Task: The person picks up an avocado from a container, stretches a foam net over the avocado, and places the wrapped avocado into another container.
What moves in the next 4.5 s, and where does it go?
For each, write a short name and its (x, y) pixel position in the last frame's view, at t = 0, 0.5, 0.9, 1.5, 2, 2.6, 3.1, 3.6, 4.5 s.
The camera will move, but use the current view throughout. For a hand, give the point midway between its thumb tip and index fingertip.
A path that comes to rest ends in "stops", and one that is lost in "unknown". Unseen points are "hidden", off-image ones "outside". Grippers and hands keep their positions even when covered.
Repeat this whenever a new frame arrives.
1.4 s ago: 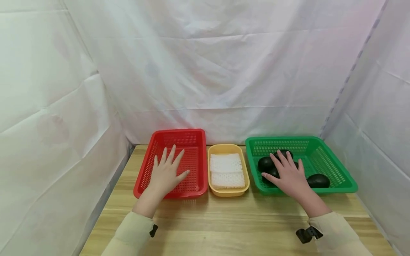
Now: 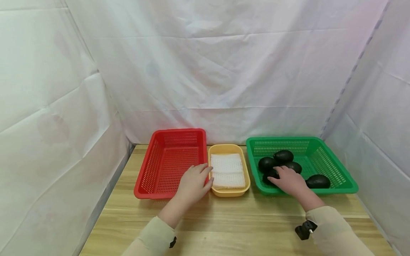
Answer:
dark avocado: (271, 176) (271, 176) (272, 175) (271, 176) (274, 170) (260, 170) (246, 180) (239, 193) (233, 207)
left hand: (212, 174) (220, 184) (220, 185) (219, 186) (228, 184) (233, 180) (236, 179) (236, 189) (229, 206)
right hand: (272, 175) (273, 177) (275, 176) (272, 176) (273, 172) (259, 170) (246, 182) (240, 195) (235, 210)

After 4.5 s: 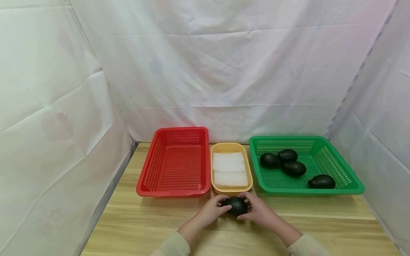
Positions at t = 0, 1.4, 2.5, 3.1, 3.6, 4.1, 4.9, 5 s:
dark avocado: (234, 206) (231, 190) (235, 192) (238, 190) stops
left hand: (231, 205) (228, 189) (230, 194) (234, 192) (226, 175) (227, 171) stops
right hand: (237, 209) (236, 189) (239, 192) stops

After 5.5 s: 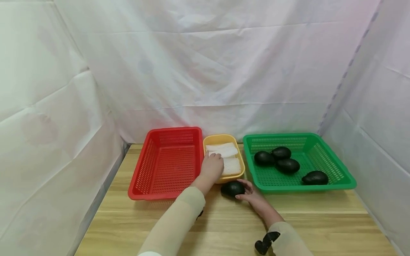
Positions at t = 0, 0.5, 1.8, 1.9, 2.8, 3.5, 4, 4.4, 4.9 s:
dark avocado: (233, 189) (233, 189) (234, 188) (234, 189) (233, 190) (233, 189) (233, 189) (232, 196) (239, 205)
white foam net: (224, 152) (226, 152) (232, 175) (232, 175) (232, 178) (230, 168) (222, 172) (221, 176) (223, 176)
left hand: (221, 164) (221, 159) (229, 176) (229, 176) (227, 179) (224, 167) (216, 175) (216, 180) (216, 183)
right hand: (237, 189) (237, 189) (238, 189) (238, 189) (238, 189) (238, 189) (238, 188) (235, 196) (243, 204)

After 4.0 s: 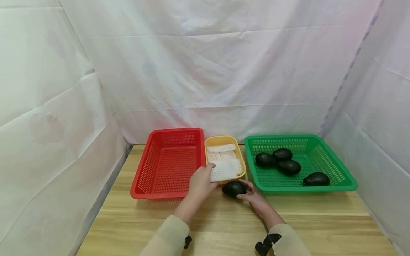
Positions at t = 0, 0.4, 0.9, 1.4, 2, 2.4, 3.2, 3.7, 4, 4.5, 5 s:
dark avocado: (234, 189) (233, 197) (240, 205) (256, 192) (257, 183) (259, 177) (251, 175) (244, 176) (243, 177) (239, 179) (239, 179)
white foam net: (223, 172) (222, 176) (224, 176) (226, 178) (228, 177) (229, 179) stops
left hand: (217, 175) (217, 180) (217, 183) (218, 186) (219, 187) stops
right hand: (239, 189) (236, 196) (244, 204) (261, 192) (265, 181) (267, 174) (258, 172) (249, 175) (247, 176) (244, 178) (243, 178)

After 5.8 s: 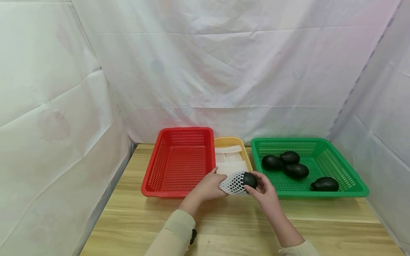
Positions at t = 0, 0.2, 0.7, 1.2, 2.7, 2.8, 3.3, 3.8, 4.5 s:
white foam net: (234, 183) (235, 184) (233, 182) (233, 182) (237, 181) (238, 178) (240, 168) stops
left hand: (228, 191) (228, 190) (231, 190) (231, 189) (235, 177) (232, 172) (233, 174) (240, 176) (237, 176)

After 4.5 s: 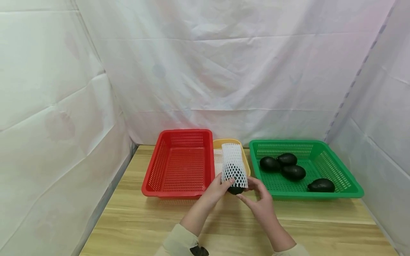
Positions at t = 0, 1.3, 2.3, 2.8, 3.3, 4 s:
dark avocado: (235, 179) (234, 173) (232, 173) (234, 174) (218, 172) (191, 158)
white foam net: (234, 168) (233, 167) (233, 169) (235, 169) (218, 169) (193, 156)
left hand: (234, 176) (234, 176) (220, 172) (224, 173) (217, 170) (190, 157)
right hand: (242, 188) (242, 183) (240, 174) (240, 173) (224, 177) (198, 199)

